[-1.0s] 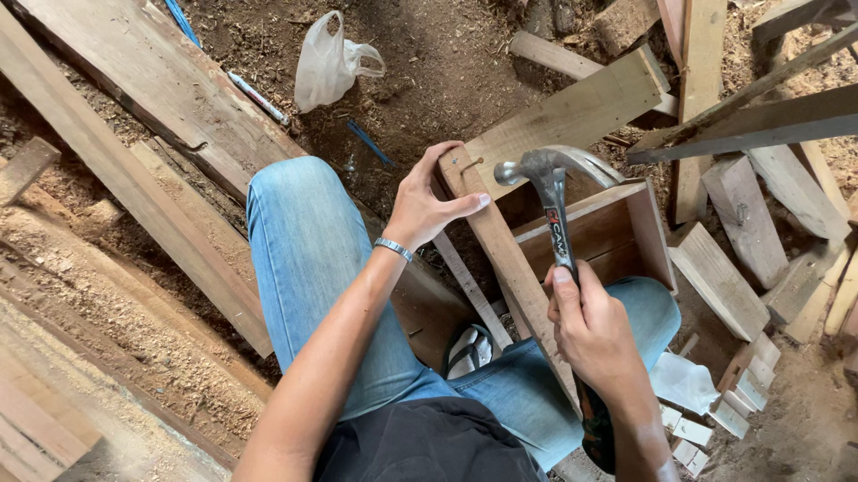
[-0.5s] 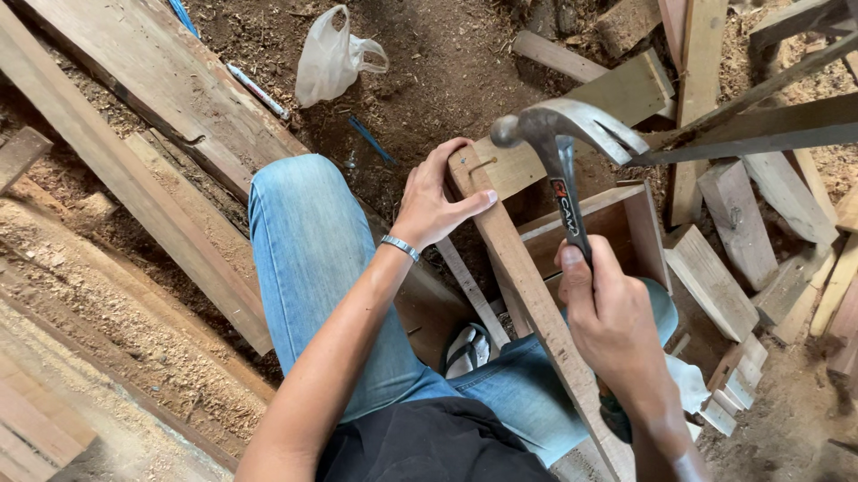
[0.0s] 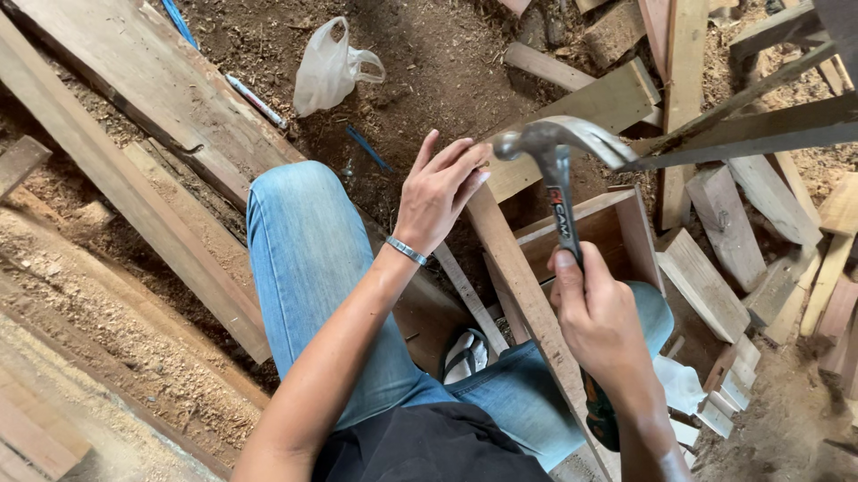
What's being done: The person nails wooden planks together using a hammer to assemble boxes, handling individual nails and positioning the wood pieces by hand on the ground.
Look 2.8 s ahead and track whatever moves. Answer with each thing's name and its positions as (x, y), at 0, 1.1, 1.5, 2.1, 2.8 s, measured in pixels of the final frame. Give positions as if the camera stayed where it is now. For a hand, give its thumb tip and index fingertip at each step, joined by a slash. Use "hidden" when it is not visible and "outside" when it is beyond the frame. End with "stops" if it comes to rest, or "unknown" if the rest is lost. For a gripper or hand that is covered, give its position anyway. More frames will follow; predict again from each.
steel claw hammer with black grip: (564, 225) (636, 199) (643, 202) (624, 203) (603, 214)
right hand: (561, 255)/(557, 270) (595, 243)/(587, 254) (603, 247)/(597, 260) (593, 250)/(588, 267) (582, 251)/(575, 268)

